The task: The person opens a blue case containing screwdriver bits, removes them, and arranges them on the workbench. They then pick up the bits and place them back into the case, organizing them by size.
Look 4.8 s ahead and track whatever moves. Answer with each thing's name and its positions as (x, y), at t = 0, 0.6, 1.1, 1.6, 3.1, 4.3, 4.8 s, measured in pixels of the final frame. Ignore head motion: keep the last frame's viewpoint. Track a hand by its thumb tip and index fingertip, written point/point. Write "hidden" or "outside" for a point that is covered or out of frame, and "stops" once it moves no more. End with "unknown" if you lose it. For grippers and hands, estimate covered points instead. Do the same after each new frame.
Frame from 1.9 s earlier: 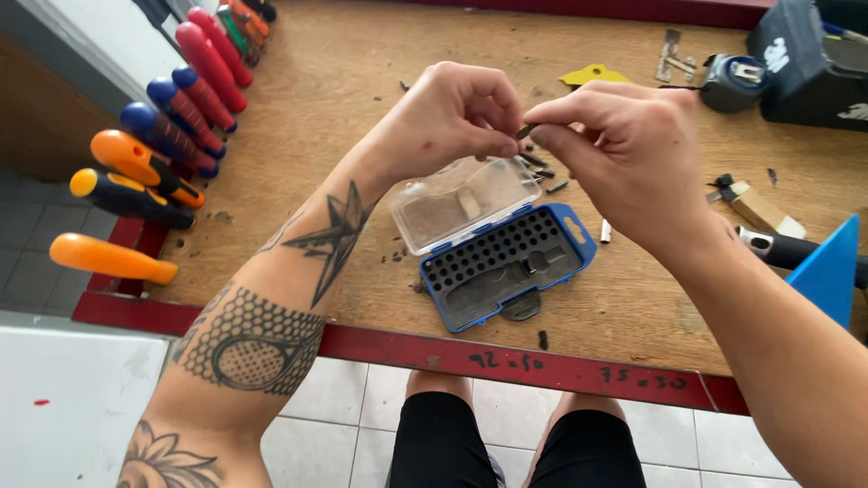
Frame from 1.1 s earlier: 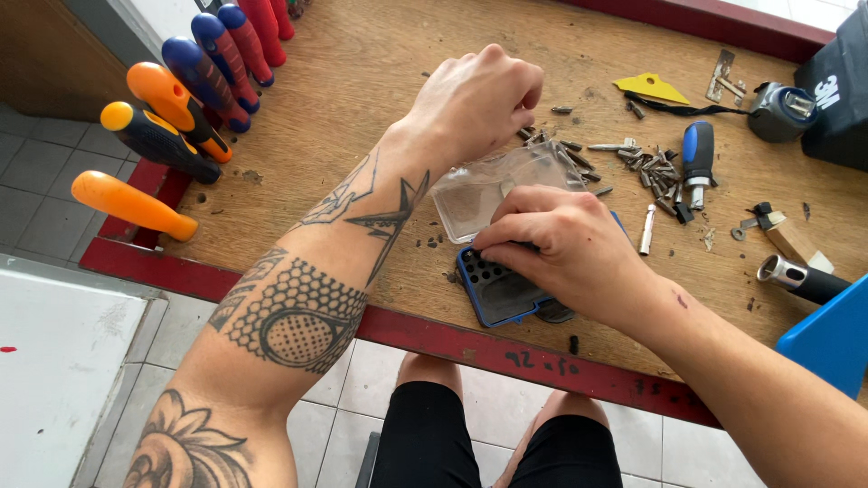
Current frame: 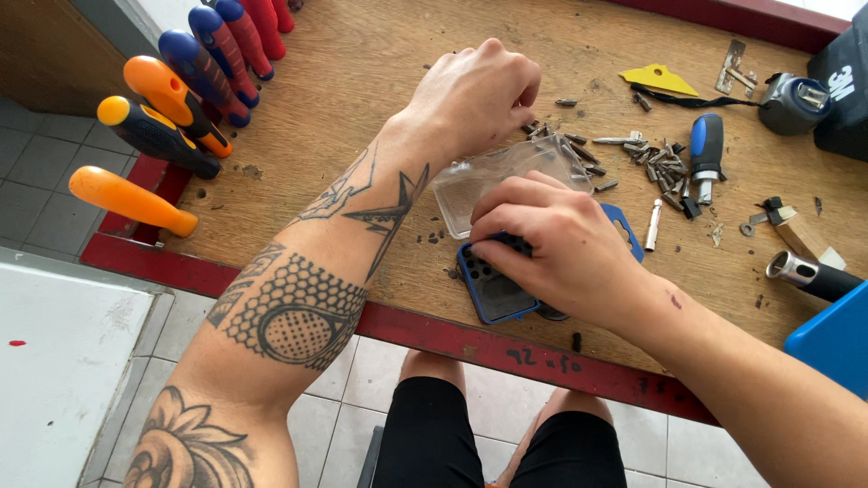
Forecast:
dark screwdriver bit: hidden (495, 224) hidden hidden (469, 251) (476, 257) (476, 257)
left hand: (528, 116)/(518, 114) (530, 160)/(529, 138) (528, 168)/(531, 137) (530, 170)/(531, 136) (527, 167)/(531, 136) (473, 92)/(483, 82) (473, 96)/(490, 87)
right hand: (467, 244)/(475, 244) (502, 227)/(497, 219) (477, 248)/(473, 243) (469, 249)/(462, 243) (481, 245)/(477, 243) (610, 129)/(607, 113) (609, 140)/(602, 132)

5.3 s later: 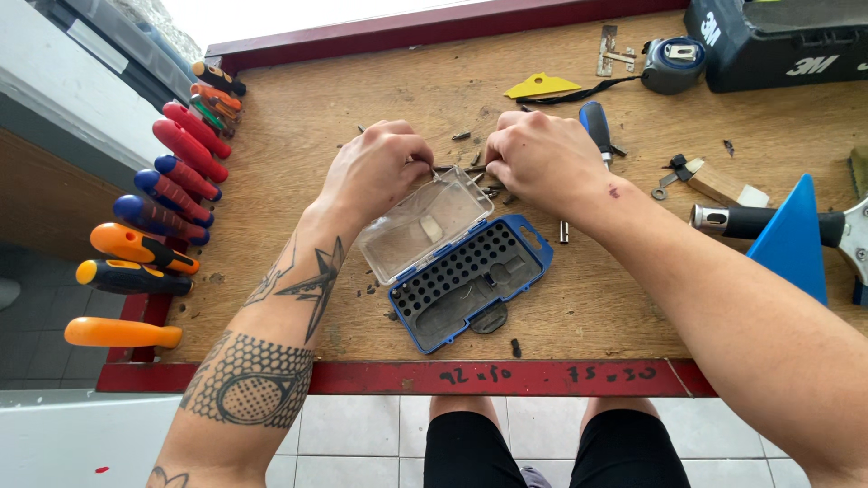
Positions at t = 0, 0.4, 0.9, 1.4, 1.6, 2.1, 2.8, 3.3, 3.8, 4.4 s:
short metal screwdriver bit: hidden hidden hidden hidden (474, 144) (474, 114) (483, 109) (458, 143) (411, 288) hidden
short metal screwdriver bit: hidden hidden (457, 174) (467, 164) (472, 159) (464, 130) (455, 135) hidden hidden hidden
left hand: (427, 171)/(432, 168) (439, 168)/(467, 160) (440, 169)/(450, 177) (455, 165)/(464, 156) (469, 164)/(477, 151) (463, 138)/(467, 123) (454, 134)/(454, 125) (453, 149)/(453, 141) (439, 124)/(432, 128) (443, 126)/(436, 131)
right hand: (492, 166)/(498, 167) (504, 148)/(504, 151) (483, 193)/(489, 191) (491, 173)/(498, 175) (478, 155)/(479, 152) (475, 125)/(474, 115) (484, 102)/(474, 103) (458, 144)/(453, 143) (414, 285)/(415, 284) (415, 287)/(409, 283)

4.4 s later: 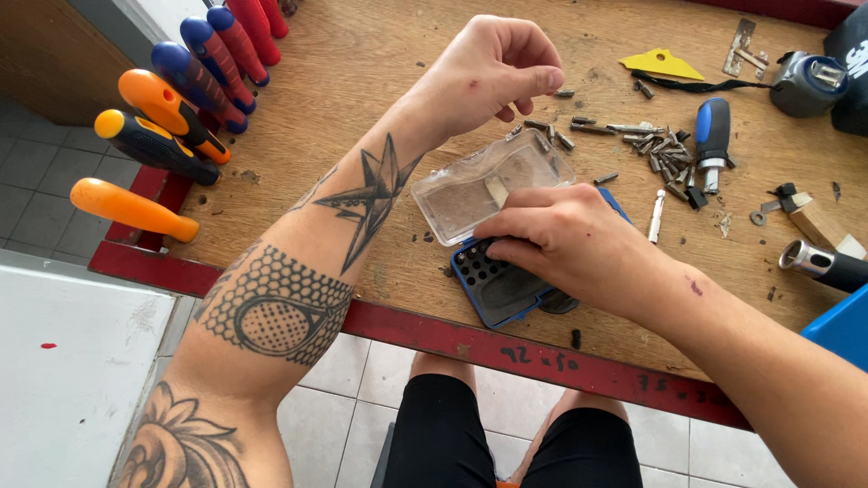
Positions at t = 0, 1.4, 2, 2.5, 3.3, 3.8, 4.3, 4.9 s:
short metal screwdriver bit: hidden hidden hidden hidden hidden (610, 98) (593, 107) (600, 112)
left hand: (566, 76)/(554, 80) (554, 76)/(544, 77) (533, 110)/(539, 112) (536, 115)/(536, 120) (584, 125)/(594, 112) (615, 117)/(625, 111) (591, 117)/(589, 111) (604, 122)/(608, 116)
right hand: (487, 249)/(480, 243) (554, 155)/(549, 138) (683, 109)/(662, 105) (662, 147)/(647, 134) (635, 131)/(649, 114) (627, 122)/(635, 118) (641, 147)/(628, 140) (610, 133)/(601, 123)

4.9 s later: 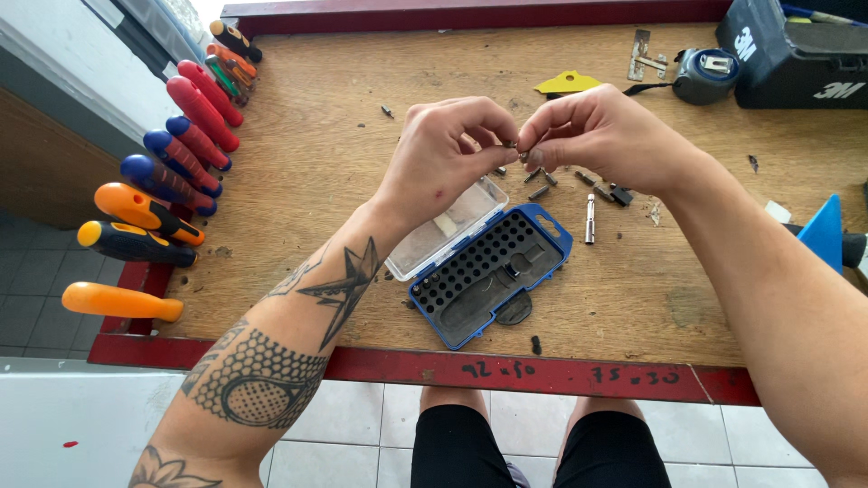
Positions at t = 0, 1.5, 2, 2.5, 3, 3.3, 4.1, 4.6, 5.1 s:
dark screwdriver bit: (523, 156) (513, 63) (467, 91) (432, 113) stops
dark screwdriver bit: hidden (432, 144) (432, 144) (432, 144) (439, 145) (447, 150) (446, 125) (446, 105) (448, 119)
left hand: (515, 151)/(515, 147) (394, 101)/(393, 102) (368, 118)/(375, 120) (381, 86)/(384, 85) (391, 140)/(417, 149) (402, 142)/(415, 141) (435, 119)/(442, 123) (446, 118)/(442, 99) (401, 151)/(419, 156)
right hand: (530, 157)/(520, 150) (515, 85)/(512, 78) (434, 93)/(429, 95) (435, 98)/(431, 87) (454, 145)/(452, 145) (455, 137)/(451, 134) (455, 127)/(448, 127) (448, 110)/(441, 106) (452, 126)/(458, 127)

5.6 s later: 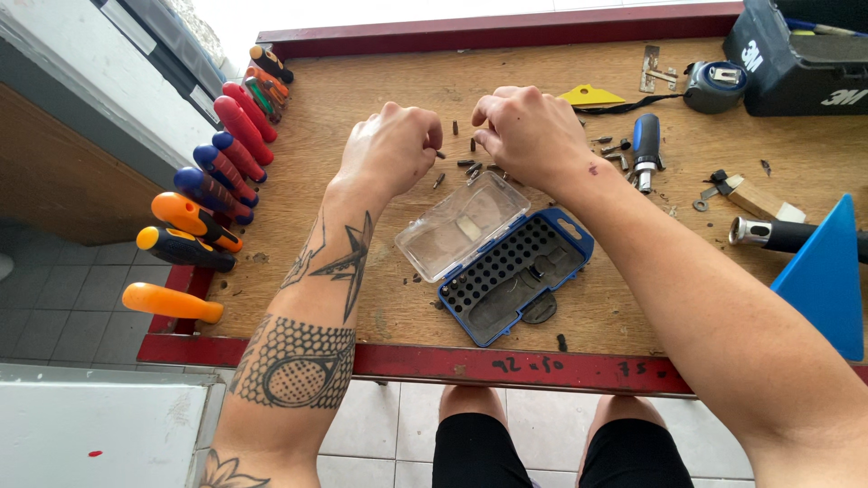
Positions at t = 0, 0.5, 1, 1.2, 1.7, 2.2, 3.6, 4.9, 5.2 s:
left hand: (426, 153)/(435, 157) (427, 159)/(437, 162) (427, 159)/(437, 162) (426, 155)/(441, 162) (440, 160)/(452, 146) (445, 148)/(447, 132) (460, 167)/(468, 180) (392, 156)/(410, 152) (395, 159)/(412, 151)
right hand: (479, 135)/(484, 132) (482, 157)/(482, 158) (484, 165)/(480, 168) (494, 161)/(489, 168) (492, 158)/(488, 166) (487, 126)/(487, 127) (492, 128)/(490, 132) (479, 133)/(484, 131) (481, 134)/(484, 132)

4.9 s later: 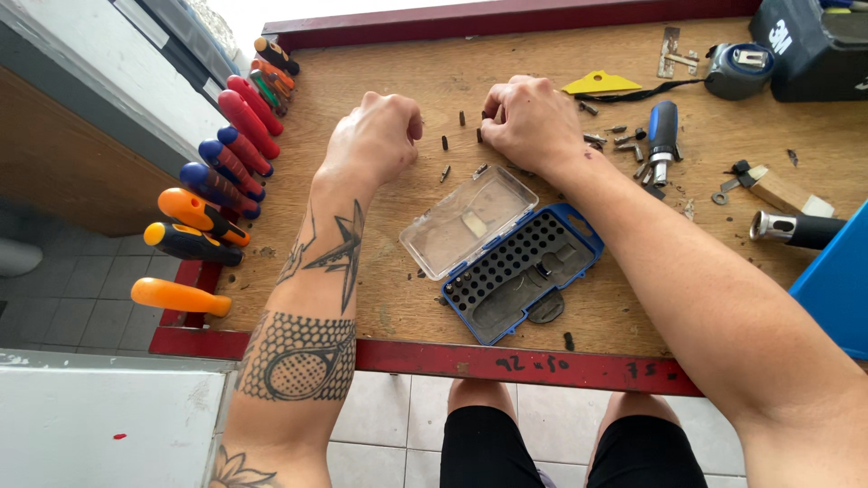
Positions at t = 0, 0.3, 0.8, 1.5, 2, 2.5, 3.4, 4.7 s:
dark screwdriver bit: hidden hidden hidden hidden (512, 156) (504, 142) (411, 152) (410, 152)
left hand: (396, 148)/(415, 144) (400, 151)/(417, 143) (419, 160)/(418, 138) (486, 155)/(482, 155) (481, 147)/(482, 148) (494, 155)/(507, 142) (417, 138)/(407, 139) (392, 149)/(376, 143)
right hand: (486, 124)/(490, 121) (488, 125)/(491, 122) (506, 113)/(500, 114) (530, 154)/(528, 152) (526, 157)/(526, 161) (519, 152)/(509, 150) (520, 138)/(516, 134) (549, 120)/(541, 121)

